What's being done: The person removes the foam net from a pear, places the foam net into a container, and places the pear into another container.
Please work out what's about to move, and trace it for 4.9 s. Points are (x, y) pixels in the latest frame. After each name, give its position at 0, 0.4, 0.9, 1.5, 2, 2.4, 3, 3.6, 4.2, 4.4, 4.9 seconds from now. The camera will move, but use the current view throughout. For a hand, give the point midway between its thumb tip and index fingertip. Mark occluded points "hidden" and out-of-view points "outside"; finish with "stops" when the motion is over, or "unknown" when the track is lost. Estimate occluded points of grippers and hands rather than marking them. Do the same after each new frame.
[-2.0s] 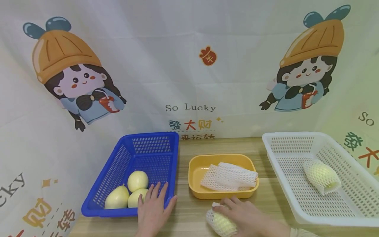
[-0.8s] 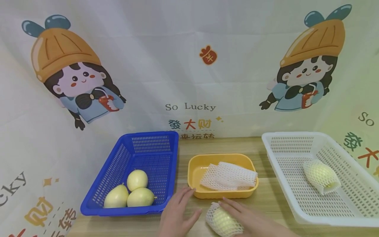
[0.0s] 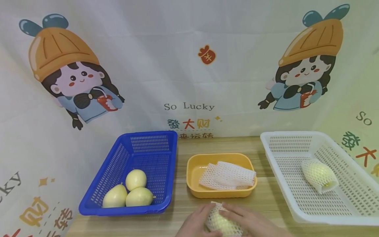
yellow pear: (224, 222) (224, 221) (225, 222) (225, 223) (224, 225) (223, 224) (223, 225) (221, 225) (206, 215) (202, 210) (180, 188)
white foam net: (225, 221) (225, 221) (227, 221) (225, 222) (226, 223) (228, 223) (229, 223) (229, 223) (231, 214) (231, 206) (232, 188)
left hand: (213, 210) (216, 211) (217, 211) (211, 206) (208, 212) (215, 215) (220, 216) (214, 215) (204, 206) (199, 201) (179, 181)
right hand: (219, 217) (221, 220) (219, 216) (219, 214) (223, 219) (223, 219) (221, 218) (227, 214) (230, 202) (231, 196) (236, 183)

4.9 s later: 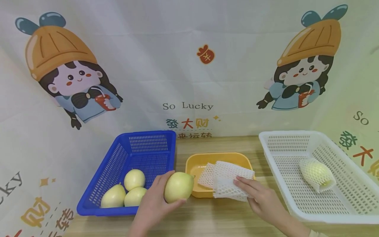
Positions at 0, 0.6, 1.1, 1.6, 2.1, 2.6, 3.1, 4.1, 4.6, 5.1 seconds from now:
yellow pear: (179, 188) (164, 177) (158, 176) (156, 182) stops
white foam net: (231, 188) (232, 177) (230, 174) (225, 168) (224, 152) (230, 166) (233, 170) stops
left hand: (178, 180) (162, 171) (156, 170) (154, 176) stops
right hand: (234, 182) (236, 174) (233, 167) (225, 163) (226, 152) (223, 163) (217, 171) (216, 175) unknown

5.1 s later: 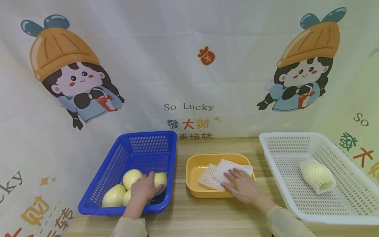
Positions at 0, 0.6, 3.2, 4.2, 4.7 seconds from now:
yellow pear: (317, 175) (317, 175) (310, 177) (304, 171) (305, 166)
white foam net: (318, 176) (318, 176) (309, 173) (303, 170) (304, 165)
left hand: (156, 175) (166, 173) (171, 183) (171, 183) unknown
right hand: (217, 174) (225, 165) (296, 168) (292, 168) (291, 159)

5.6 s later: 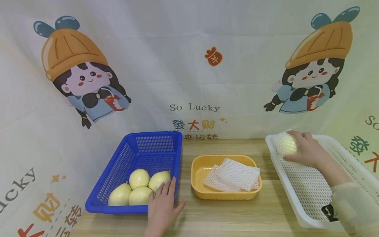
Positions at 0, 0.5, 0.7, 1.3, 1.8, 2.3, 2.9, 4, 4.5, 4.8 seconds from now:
yellow pear: (288, 146) (260, 152) (250, 159) (232, 188) (226, 204) (224, 216) (225, 219) stops
white foam net: (286, 145) (257, 150) (247, 157) (229, 187) (224, 203) (222, 215) (223, 219) (224, 221) stops
right hand: (274, 143) (249, 150) (240, 157) (223, 185) (218, 199) (217, 210) (216, 212) (220, 218) (223, 219) (223, 219)

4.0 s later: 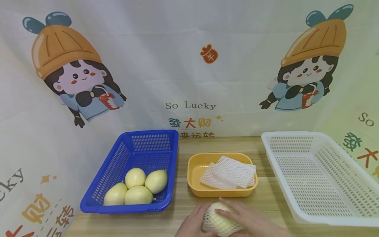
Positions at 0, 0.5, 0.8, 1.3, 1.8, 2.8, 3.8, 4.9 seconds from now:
yellow pear: (220, 219) (220, 218) (220, 218) (219, 219) (218, 219) (219, 221) (220, 222) (194, 204)
white foam net: (221, 219) (221, 219) (222, 219) (222, 220) (222, 221) (222, 225) (226, 224) (229, 205)
left hand: (209, 210) (212, 209) (213, 208) (213, 209) (213, 208) (202, 210) (214, 212) (192, 196)
right hand: (217, 216) (219, 217) (220, 217) (218, 216) (223, 216) (221, 214) (219, 215) (231, 194)

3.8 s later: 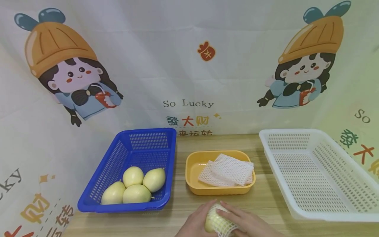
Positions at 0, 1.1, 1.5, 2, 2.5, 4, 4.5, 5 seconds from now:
yellow pear: (218, 219) (192, 203) (174, 188) (155, 178) (147, 179) (155, 181) stops
white foam net: (224, 221) (227, 203) (228, 194) (227, 186) (225, 172) (217, 166) (214, 168) (214, 173)
left hand: (212, 210) (190, 194) (173, 180) (155, 171) (146, 172) (154, 174) stops
right hand: (217, 213) (229, 192) (231, 184) (230, 178) (229, 165) (218, 158) (214, 160) (213, 169)

